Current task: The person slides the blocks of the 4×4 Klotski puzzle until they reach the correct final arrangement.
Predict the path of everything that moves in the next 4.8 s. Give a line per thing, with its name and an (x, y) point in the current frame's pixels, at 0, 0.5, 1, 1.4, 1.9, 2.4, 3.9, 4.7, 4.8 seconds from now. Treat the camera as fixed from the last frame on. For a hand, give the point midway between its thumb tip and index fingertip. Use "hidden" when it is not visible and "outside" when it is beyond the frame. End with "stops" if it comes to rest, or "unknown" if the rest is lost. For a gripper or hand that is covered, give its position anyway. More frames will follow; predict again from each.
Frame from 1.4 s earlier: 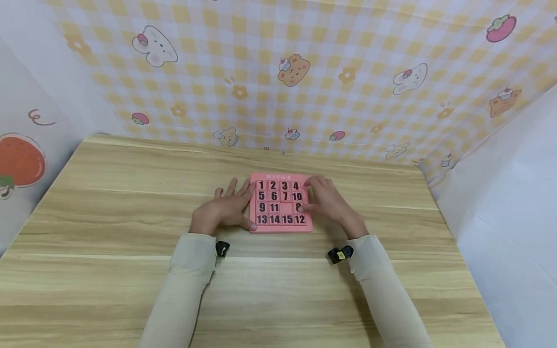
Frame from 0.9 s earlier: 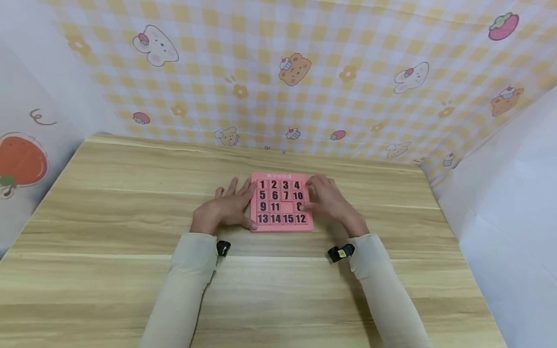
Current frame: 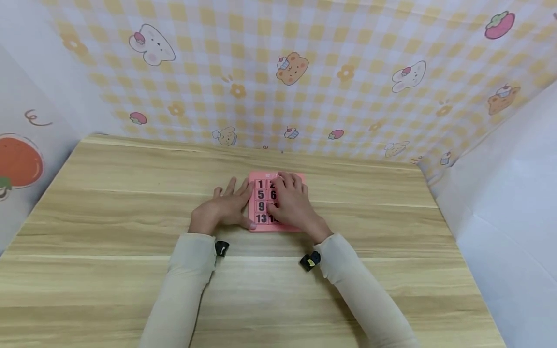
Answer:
pink number 10 tile: hidden hidden (296, 195) (296, 195) (296, 195) (296, 195) (274, 206) stops
right hand: (266, 194) (274, 194) (293, 194) (293, 194) (293, 195) (292, 194) (270, 201) (293, 207) (294, 204)

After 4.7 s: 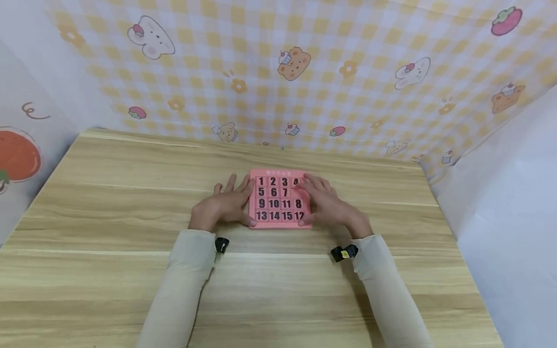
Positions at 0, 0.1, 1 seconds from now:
right hand: (293, 205) (294, 202) (296, 194)

